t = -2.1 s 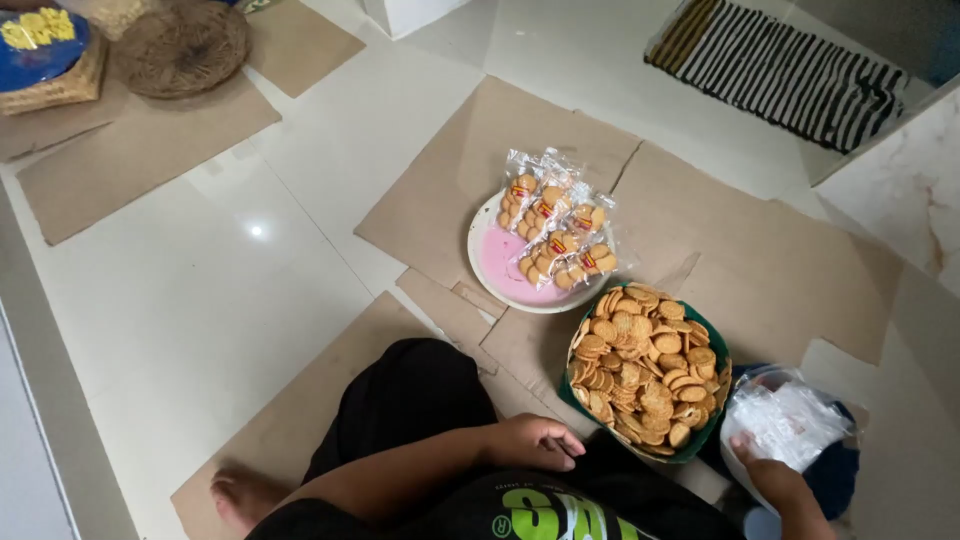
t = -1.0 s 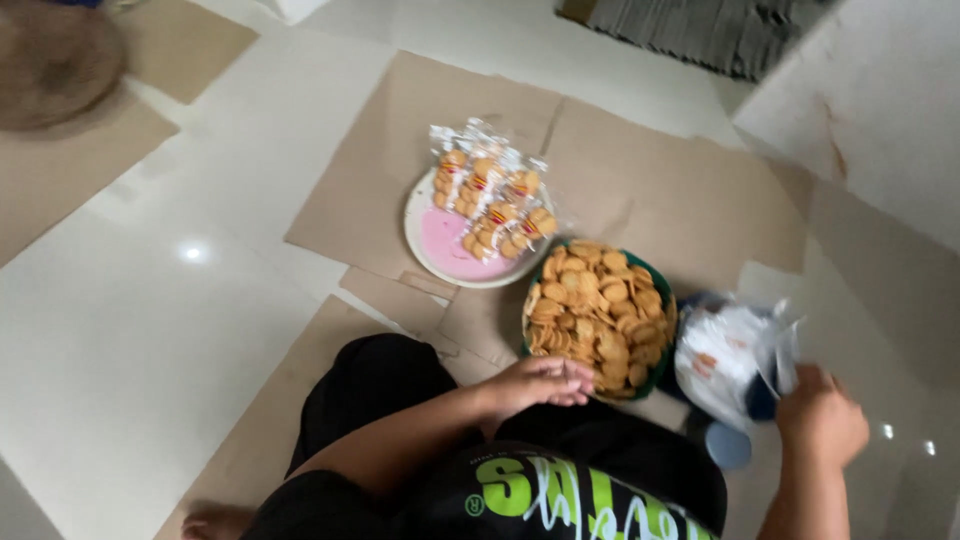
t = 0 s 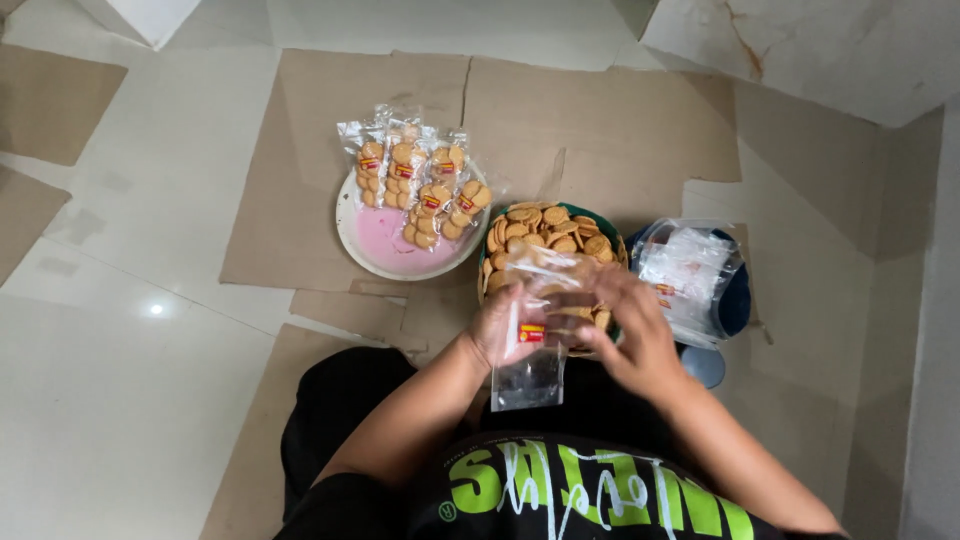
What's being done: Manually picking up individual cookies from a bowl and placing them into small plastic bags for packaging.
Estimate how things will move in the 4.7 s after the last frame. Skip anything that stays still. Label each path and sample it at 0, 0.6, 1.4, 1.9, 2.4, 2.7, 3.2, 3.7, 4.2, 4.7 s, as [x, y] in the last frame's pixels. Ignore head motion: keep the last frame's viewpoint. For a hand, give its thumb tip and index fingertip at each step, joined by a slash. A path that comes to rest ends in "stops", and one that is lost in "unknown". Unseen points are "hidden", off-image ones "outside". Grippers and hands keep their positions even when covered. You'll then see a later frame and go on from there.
clear plastic bag with red label: [533, 330] [527, 369] [500, 326] [448, 306] [438, 312] [441, 314] [484, 333] [504, 351] [512, 353] [528, 317]
round golden cookie: hidden hidden hidden hidden hidden [541, 322] [586, 302] [572, 271] [521, 335] [488, 335]
left hand: [516, 282]/[567, 270] [530, 296]/[581, 298] [526, 324]/[549, 278] [409, 295]/[473, 287] [394, 299]/[465, 293] [396, 302]/[464, 295] [449, 306]/[513, 320] [480, 322]/[536, 345] [481, 316]/[542, 354] [501, 355]/[507, 328]
right hand: [579, 327]/[589, 283] [541, 326]/[547, 313] [522, 319]/[524, 322] [536, 268]/[537, 259] [539, 335]/[551, 328] [532, 320]/[549, 324] [598, 302]/[599, 295] [583, 288]/[596, 255] [541, 319]/[538, 309] [570, 315]/[572, 312]

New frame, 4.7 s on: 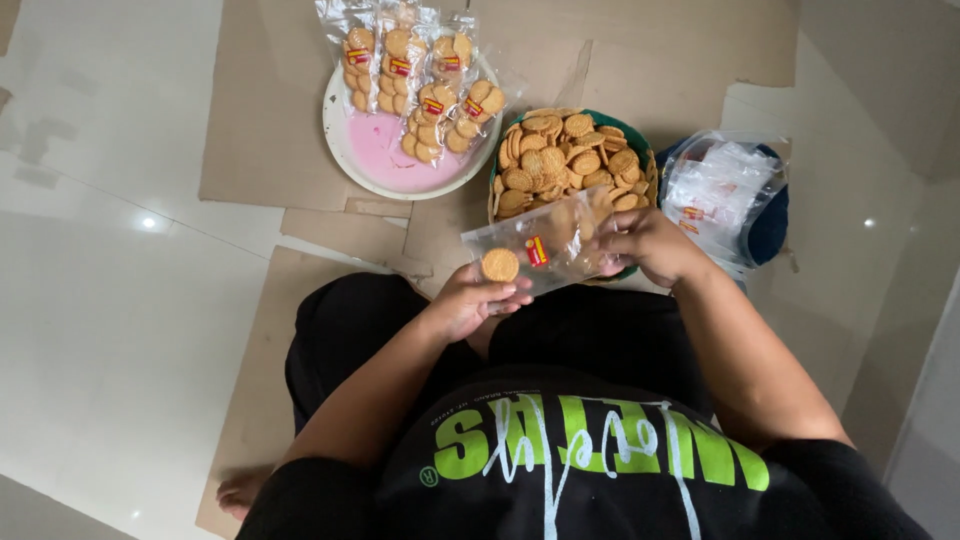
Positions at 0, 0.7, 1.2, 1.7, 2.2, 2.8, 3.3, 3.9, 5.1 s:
clear plastic bag with red label: [545, 247] [490, 216] [501, 229] [493, 219] [508, 228] [509, 232] [509, 235] [529, 224] [530, 303]
round golden cookie: [499, 266] [441, 236] [450, 246] [440, 235] [456, 241] [454, 244] [455, 244] [480, 246] [505, 347]
round golden cookie: hidden hidden hidden [617, 218] [634, 203] [628, 200] [624, 212] [619, 214] [590, 212]
left hand: [514, 288]/[520, 258] [459, 244]/[468, 243] [467, 257]/[473, 253] [455, 247]/[463, 250] [473, 255]/[481, 248] [470, 259]/[483, 241] [471, 261]/[482, 237] [494, 258]/[502, 228] [527, 217]/[599, 239]
right hand: [592, 246]/[595, 242] [596, 233]/[612, 220] [607, 237]/[595, 202] [633, 220]/[629, 207] [649, 209]/[669, 181] [627, 221]/[658, 183] [620, 230]/[648, 185] [629, 216]/[629, 210] [599, 212]/[606, 194]

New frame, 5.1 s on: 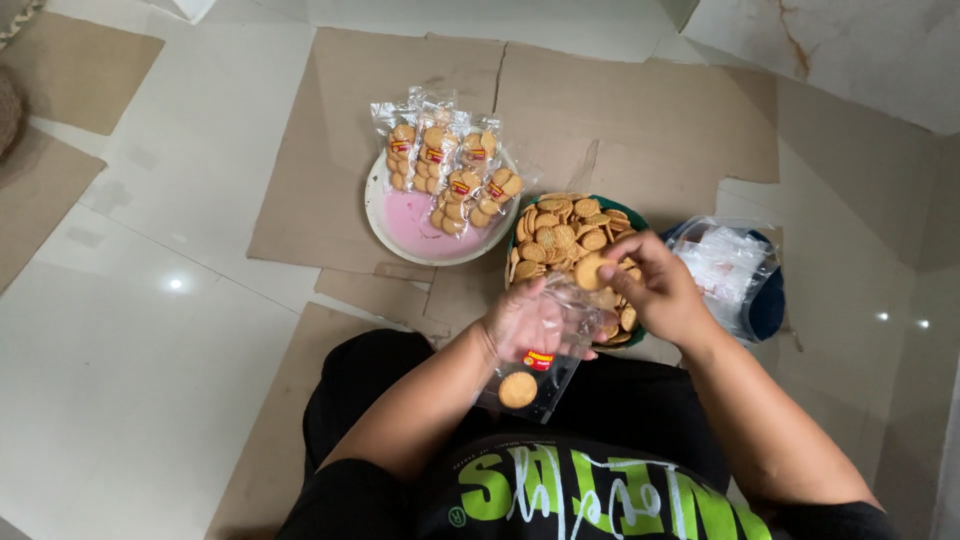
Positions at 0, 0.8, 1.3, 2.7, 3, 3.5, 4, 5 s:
clear plastic bag with red label: [542, 349] [535, 364] [521, 375] [561, 302] [561, 314] [575, 309] [576, 331] [551, 326]
round golden cookie: [518, 390] [500, 395] [493, 405] [505, 295] [511, 300] [519, 299] [521, 313] [504, 302]
round golden cookie: [594, 272] [583, 313] [550, 371] [569, 306] [566, 318] [581, 309] [567, 331] [534, 321]
left hand: [540, 272]/[603, 296] [540, 302]/[598, 323] [549, 293]/[569, 351] [522, 313]/[528, 308] [529, 322]/[535, 308] [540, 319]/[551, 317] [538, 337]/[547, 325] [508, 317]/[514, 309]
right hand: [602, 272]/[608, 256] [591, 315]/[587, 289] [570, 370]/[557, 361] [602, 326]/[600, 324] [609, 351]/[616, 349] [627, 337]/[634, 317] [608, 376]/[609, 370] [579, 370]/[560, 317]

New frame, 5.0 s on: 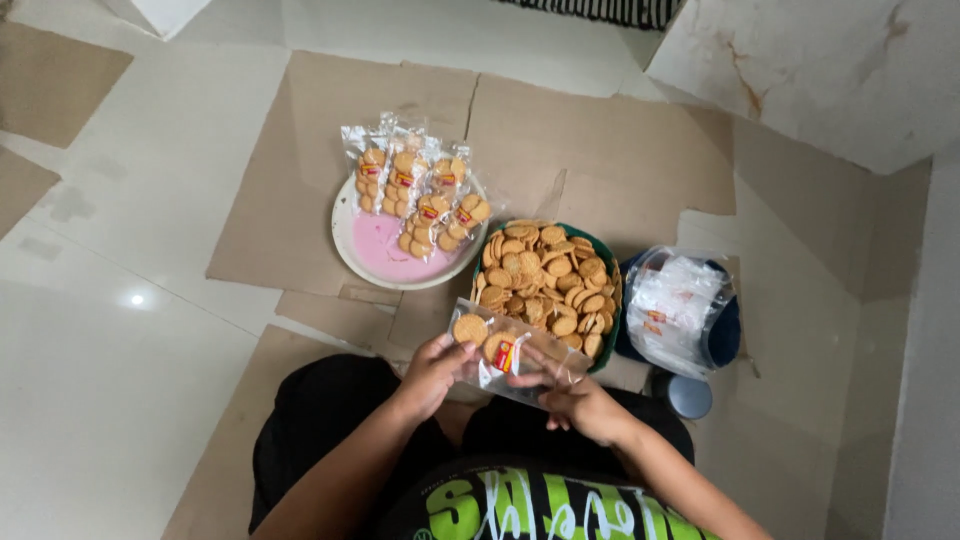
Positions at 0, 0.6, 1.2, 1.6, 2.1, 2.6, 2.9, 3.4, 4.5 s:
clear plastic bag with red label: [516, 355] [512, 352] [515, 361] [516, 328] [513, 299] [516, 317] [507, 320] [484, 310] [489, 322]
round golden cookie: [470, 330] [466, 326] [468, 336] [467, 307] [461, 287] [471, 299] [464, 308] [451, 301] [455, 309]
round golden cookie: [499, 349] [497, 349] [499, 368] [501, 338] [496, 317] [498, 326] [495, 330] [473, 316] [473, 322]
left hand: [473, 345]/[480, 337] [472, 347]/[478, 334] [476, 357]/[483, 343] [473, 330]/[482, 306] [460, 305]/[462, 283] [470, 314]/[475, 297] [461, 324]/[470, 323] [448, 311]/[461, 310] [451, 314]/[457, 319]
right hand: [543, 401]/[525, 346] [521, 395]/[520, 344] [533, 401]/[520, 365] [542, 361]/[525, 333] [498, 328]/[511, 305] [506, 352]/[517, 325] [499, 345]/[508, 338] [484, 331]/[488, 313] [485, 343]/[493, 314]

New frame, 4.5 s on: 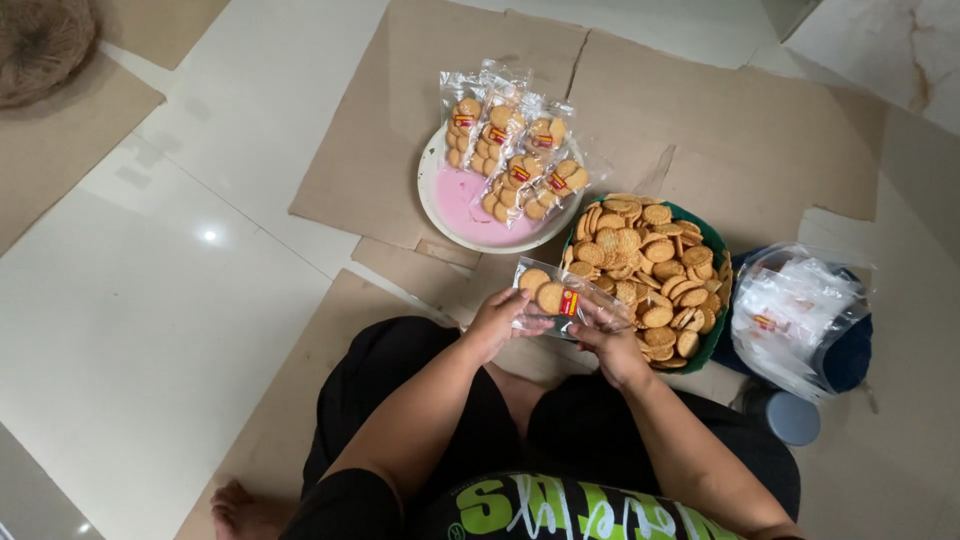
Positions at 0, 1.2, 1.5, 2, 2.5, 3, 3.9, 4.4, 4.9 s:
clear plastic bag with red label: [570, 301] [559, 310] [557, 313] [553, 326] [549, 334] [554, 303] [559, 309] [552, 303] [527, 299]
round golden cookie: [534, 282] [522, 291] [521, 291] [522, 306] [515, 316] [508, 294] [511, 299] [506, 290] [477, 286]
round golden cookie: [552, 299] [544, 306] [531, 317] [526, 335] [520, 343] [519, 317] [520, 320] [513, 313] [487, 308]
left hand: [530, 287]/[534, 293] [531, 289]/[528, 293] [523, 285]/[519, 293] [534, 302]/[533, 306] [531, 321]/[542, 316] [535, 306]/[532, 275] [538, 317]/[538, 299] [529, 305]/[530, 279] [496, 304]/[495, 273]
right hand: [564, 323]/[575, 294] [558, 330]/[564, 294] [559, 332]/[559, 316] [556, 361]/[547, 330] [553, 370]/[539, 352] [593, 313]/[589, 313] [589, 319]/[605, 335] [601, 311]/[591, 307] [580, 301]/[570, 298]

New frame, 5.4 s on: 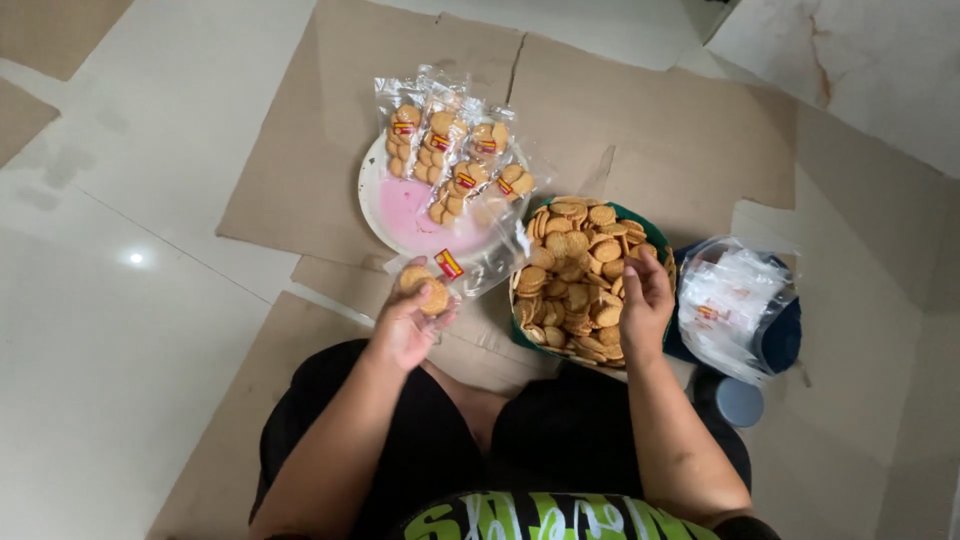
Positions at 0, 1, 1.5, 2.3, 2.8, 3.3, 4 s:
clear plastic bag with red label: [461, 262] [501, 269] [502, 273] [498, 273] [500, 279] [504, 287] [506, 288]
round golden cookie: [415, 280] [447, 281] [451, 282] [447, 280] [450, 283] stops
round golden cookie: [432, 297] [462, 299] [464, 302] [459, 299] [463, 304] stops
left hand: [432, 286]/[425, 261] [466, 288]/[456, 265] [469, 292]/[461, 266] [464, 291]/[455, 264] [469, 294]/[459, 270] [472, 300]/[463, 269] [474, 301]/[466, 271]
right hand: [629, 270]/[645, 248] [600, 295]/[604, 282] [601, 286]/[606, 282] [613, 276]/[618, 259] [610, 275]/[604, 270] [595, 280]/[612, 263] [591, 282]/[598, 263]

